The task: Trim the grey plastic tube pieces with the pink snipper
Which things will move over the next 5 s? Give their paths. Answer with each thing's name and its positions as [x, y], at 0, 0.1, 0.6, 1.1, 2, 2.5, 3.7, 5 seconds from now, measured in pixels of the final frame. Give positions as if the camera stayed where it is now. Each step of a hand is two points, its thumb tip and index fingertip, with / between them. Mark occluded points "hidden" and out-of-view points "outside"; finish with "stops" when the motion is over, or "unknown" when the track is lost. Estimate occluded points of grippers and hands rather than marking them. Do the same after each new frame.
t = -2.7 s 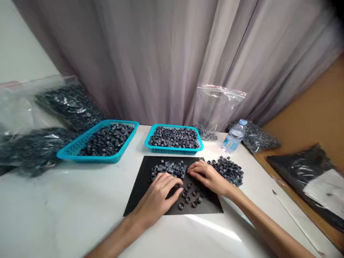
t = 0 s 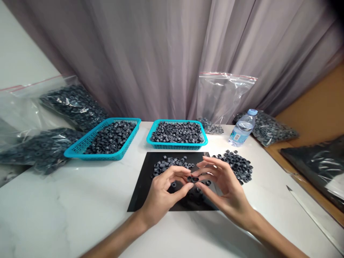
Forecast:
left hand: [190, 185]/[189, 174] [191, 185]/[190, 176] [189, 188]/[194, 187] [178, 197]/[181, 202] [180, 182]/[182, 179] [190, 182]/[191, 179] [192, 185]/[192, 179] [188, 194]/[189, 195]
right hand: [202, 185]/[205, 161] [202, 185]/[205, 160] [198, 185]/[197, 163] [207, 173]/[204, 171] [194, 167]/[194, 168] [196, 182]/[193, 181] [199, 184]/[196, 178] [191, 203]/[190, 184]

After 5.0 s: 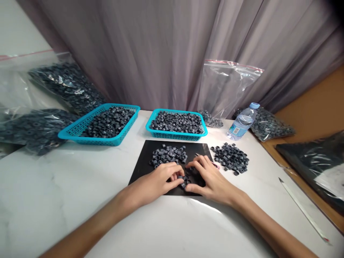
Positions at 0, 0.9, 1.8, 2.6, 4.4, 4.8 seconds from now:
bunch of dark plastic rings: [189, 180] hidden hidden hidden [215, 92] [209, 118]
left hand: [184, 180]/[185, 181] [185, 173]/[181, 176] [178, 172]/[174, 149] [169, 160]/[165, 142] [168, 163]/[166, 149] [167, 163]/[167, 148]
right hand: [186, 188]/[186, 171] [185, 178]/[185, 180] [189, 174]/[193, 180] [189, 172]/[192, 178] [215, 67]/[217, 64] [222, 50]/[225, 62]

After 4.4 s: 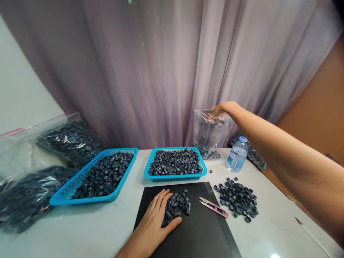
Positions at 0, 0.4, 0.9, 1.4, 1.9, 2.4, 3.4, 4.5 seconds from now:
bunch of dark plastic rings: [211, 129] [210, 154] [210, 154] [210, 154] [210, 154] [210, 154] hidden hidden
small grey plastic piece: [211, 171] [211, 171] [212, 169] [211, 108] hidden hidden hidden hidden
left hand: [177, 217]/[173, 196] [176, 216]/[174, 194] [176, 215]/[174, 193] [176, 215]/[174, 194] [180, 217]/[176, 195] [178, 212]/[175, 190] [184, 236]/[180, 235] [194, 237]/[195, 223]
right hand: [206, 109]/[207, 106] [209, 100]/[214, 107] [206, 166]/[205, 161] [210, 104]/[214, 105] [195, 182]/[198, 188] [193, 214]/[191, 206] [192, 227]/[191, 231] [190, 226]/[189, 226]

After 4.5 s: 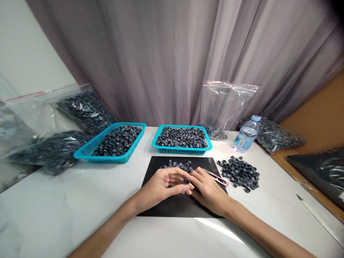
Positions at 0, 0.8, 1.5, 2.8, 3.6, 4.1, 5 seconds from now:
left hand: [190, 190]/[193, 181] [194, 193]/[196, 187] [194, 193]/[195, 188] [194, 185]/[196, 182] [194, 187]/[199, 183] [191, 182]/[200, 176] [191, 179]/[202, 178]
right hand: [187, 186]/[186, 186] [187, 189]/[190, 190] [194, 188]/[193, 186] [201, 183]/[197, 176] [196, 184]/[196, 180] [193, 191]/[187, 190] [195, 191]/[189, 185]

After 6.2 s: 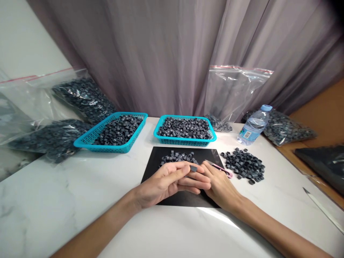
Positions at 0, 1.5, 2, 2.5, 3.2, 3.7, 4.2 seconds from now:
grey plastic tube piece: [193, 169] [194, 169] [194, 170] [193, 170] [194, 170] [239, 149] hidden
left hand: [192, 167]/[205, 173] [192, 166]/[204, 172] [192, 168]/[206, 173] [190, 167]/[205, 174] [195, 170]/[193, 177] [186, 172]/[185, 171] [187, 174]/[187, 175]
right hand: [198, 176]/[198, 178] [198, 176]/[202, 181] [199, 176]/[201, 180] [197, 177]/[199, 180] [197, 176]/[193, 172] [240, 149]/[242, 150] unknown

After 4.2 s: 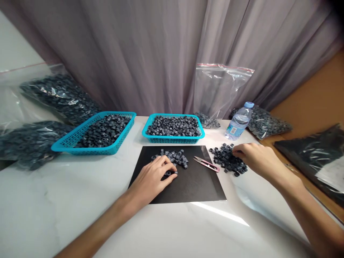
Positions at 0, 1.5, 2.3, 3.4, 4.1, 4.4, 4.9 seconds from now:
pink snipper: [207, 164] [207, 164] [207, 164] [207, 160] [199, 175] [196, 177] [195, 175]
grey plastic tube piece: [175, 173] [187, 171] [186, 173] [184, 170] [183, 170] [182, 172] [185, 173]
left hand: [175, 173]/[176, 174] [185, 170]/[194, 171] [185, 172]/[192, 173] [183, 165]/[187, 176] [181, 164]/[180, 177] [182, 165]/[178, 177] [184, 166]/[180, 180]

